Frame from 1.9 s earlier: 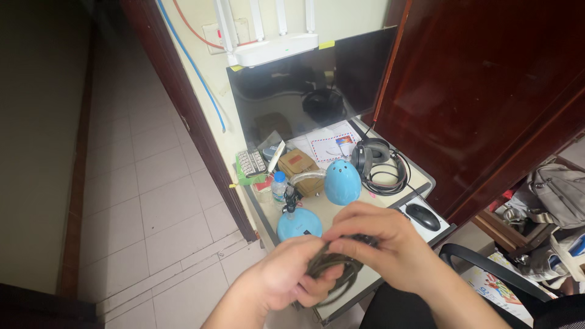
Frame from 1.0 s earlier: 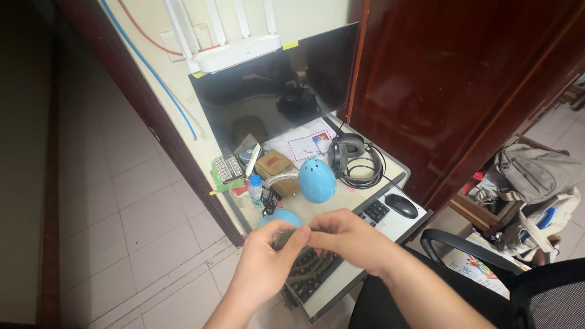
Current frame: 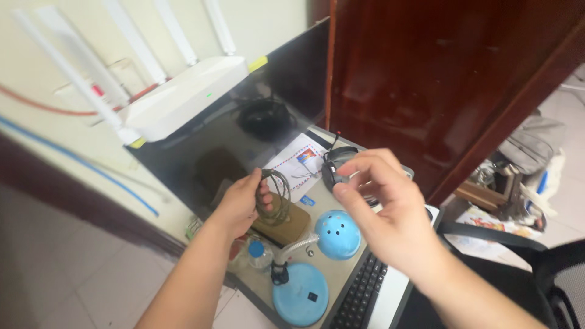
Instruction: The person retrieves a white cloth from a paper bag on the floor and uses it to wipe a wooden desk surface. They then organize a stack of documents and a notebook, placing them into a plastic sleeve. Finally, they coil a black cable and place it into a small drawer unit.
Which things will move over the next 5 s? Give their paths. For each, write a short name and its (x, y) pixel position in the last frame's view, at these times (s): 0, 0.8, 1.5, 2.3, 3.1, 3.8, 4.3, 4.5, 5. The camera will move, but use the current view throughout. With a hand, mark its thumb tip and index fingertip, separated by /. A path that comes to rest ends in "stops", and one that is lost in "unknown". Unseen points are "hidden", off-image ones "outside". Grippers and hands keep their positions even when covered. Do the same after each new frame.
coiled olive-dark cable: (272, 196) (243, 235) hidden hidden hidden hidden hidden hidden hidden
left hand: (257, 170)/(263, 185) (234, 223)/(220, 221) outside unknown
right hand: (338, 191)/(339, 176) (358, 318)/(372, 297) unknown

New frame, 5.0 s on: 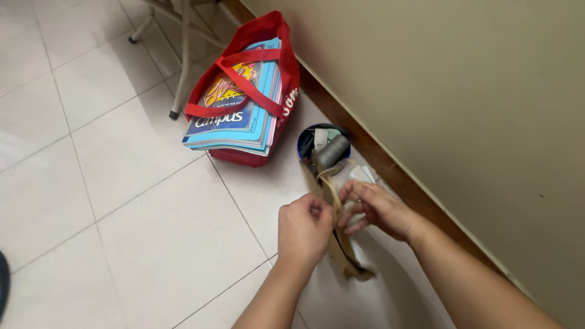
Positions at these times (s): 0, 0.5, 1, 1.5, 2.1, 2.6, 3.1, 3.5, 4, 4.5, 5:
brown paper bag: (336, 222) (350, 198) (342, 205) (338, 228) (378, 267) (374, 260) (354, 242) (434, 216) (436, 195) stops
white cloth: hidden hidden (326, 226) (333, 237) (339, 247) (341, 241) (452, 176) (448, 132) (350, 202) (347, 203) (305, 174)
red tote bag full of notebooks: (245, 94) (245, 94) (245, 94) (245, 94) (245, 94) (245, 94) (245, 94) (245, 94) (245, 94) (245, 94) (274, 103)
left hand: (328, 207)/(325, 212) (343, 197)/(329, 195) (305, 216)/(291, 203) (316, 211)/(302, 204) (341, 242)/(331, 228) (336, 242)/(325, 229) (326, 220)/(313, 214) (431, 205)/(400, 188) (363, 214)/(355, 204) (243, 137)/(238, 156) (240, 121)/(210, 142)
right hand: (355, 189)/(343, 200) (346, 167)/(341, 163) (375, 176)/(371, 163) (352, 255)/(356, 271) (344, 252)/(355, 218) (336, 219)/(336, 219) (444, 120)/(439, 131) (448, 98)/(451, 89) (351, 177)/(348, 166) (325, 181)/(336, 160) (285, 131)/(299, 115)

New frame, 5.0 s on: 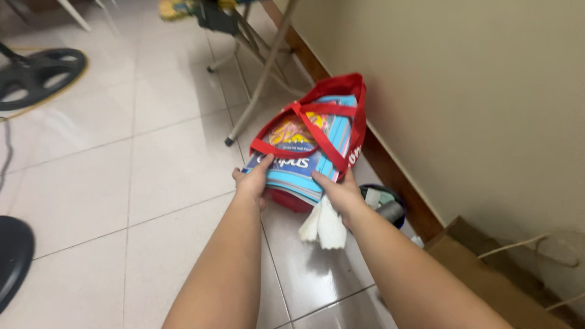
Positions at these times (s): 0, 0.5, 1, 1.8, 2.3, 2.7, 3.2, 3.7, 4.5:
brown paper bag: (484, 283) (484, 283) (484, 283) (484, 283) (456, 273) (404, 235) (404, 243) (433, 219) (431, 200)
white cloth: (324, 225) (283, 212) (339, 246) (417, 277) (517, 317) (400, 245) (414, 239) (426, 235) outside
round blue tin with thread spool: (382, 207) (382, 207) (360, 194) (364, 170) stops
small white packet: (417, 241) (417, 241) (417, 241) (398, 238) (381, 199) (417, 157) hidden hidden hidden
left hand: (271, 154)/(236, 168) (243, 145)/(231, 157) (321, 211)/(320, 211) (389, 233)/(387, 226) (371, 199)/(370, 193) (400, 156)/(396, 140) (348, 235)/(360, 227) (370, 211)/(356, 196) outside
right hand: (313, 174)/(331, 162) (292, 163)/(306, 164) (360, 216)/(366, 209) outside/(478, 322) (506, 276)/(514, 260) (416, 255)/(408, 233) (400, 267)/(391, 251) (424, 181)/(425, 185) outside

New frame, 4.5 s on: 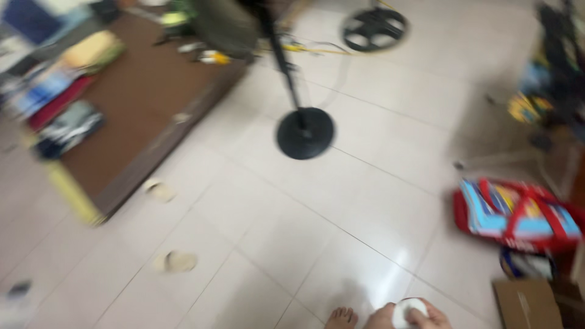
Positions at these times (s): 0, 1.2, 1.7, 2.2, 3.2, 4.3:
white cloth: (409, 313) (69, 177) outside outside outside outside
left hand: (408, 317)/(399, 301) (39, 178)/(30, 177) outside outside outside outside
right hand: (409, 311)/(403, 299) (70, 168)/(80, 171) outside outside outside outside

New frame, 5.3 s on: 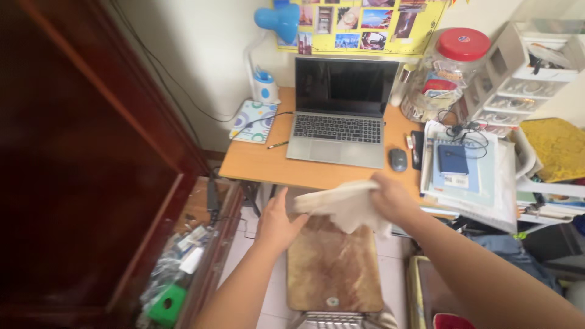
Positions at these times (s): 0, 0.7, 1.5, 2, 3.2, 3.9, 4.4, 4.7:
white cloth: (347, 205) (354, 177) (338, 123) (327, 104) (363, 89) (360, 156) (362, 163) (379, 192)
dark gray wireless mouse: (398, 159) (398, 159) (398, 159) (398, 159) (398, 159) (387, 120) (391, 148) (391, 148)
black wired earphones: (462, 137) (462, 137) (462, 137) (462, 137) (462, 137) (462, 137) (418, 96) (418, 90)
small navy notebook: (452, 159) (452, 159) (452, 159) (452, 159) (452, 159) (452, 159) (452, 159) (417, 107)
left hand: (305, 216)/(284, 188) outside/(202, 316) (335, 159)/(323, 147) (314, 148)/(314, 134) (350, 144)/(355, 126) (351, 204)/(349, 194) (361, 210)/(354, 190) (410, 187)/(367, 173)
right hand: (378, 193)/(372, 185) (360, 189)/(357, 174) (342, 191)/(334, 164) (348, 157)/(348, 155) (376, 185)/(378, 187) (352, 189)/(366, 184) (414, 185)/(413, 183) (402, 160)/(397, 149)

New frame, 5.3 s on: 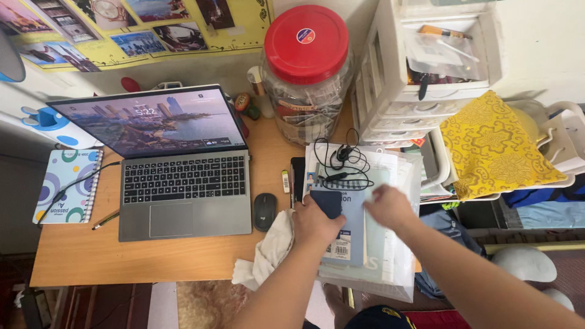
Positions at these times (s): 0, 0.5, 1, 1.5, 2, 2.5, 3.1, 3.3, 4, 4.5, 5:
small navy notebook: (326, 205) (321, 201) (312, 240) (313, 270) (341, 240) (350, 244) (327, 260) (327, 260) (327, 260) (327, 260) hidden
light blue spiral notebook: (344, 227) (335, 211) (388, 229) (410, 278) (370, 248) (371, 243) (343, 252) (343, 252) (343, 252) (343, 252) hidden
clear plastic sleeve with documents: (404, 238) (404, 238) (404, 238) (404, 238) (404, 238) (404, 238) (394, 245) (397, 244) (410, 243) (497, 225) (346, 252)
left hand: (344, 219)/(307, 200) (335, 207)/(306, 186) (319, 231)/(297, 220) (308, 235)/(317, 240) (353, 224)/(322, 219) (377, 238)/(325, 199) (389, 256)/(333, 205) (388, 253)/(333, 205) (386, 245)/(330, 200) (370, 229)/(328, 194) (323, 228)/(319, 212)
right hand: (363, 200)/(374, 194) (338, 196)/(345, 195) (374, 198)/(380, 194) (384, 238)/(385, 221) (372, 226)/(381, 221) (416, 226)/(416, 228) (405, 233)/(403, 235) (403, 234)/(402, 229) (417, 236)/(414, 230) (521, 240)/(521, 230) (381, 222)/(379, 180)

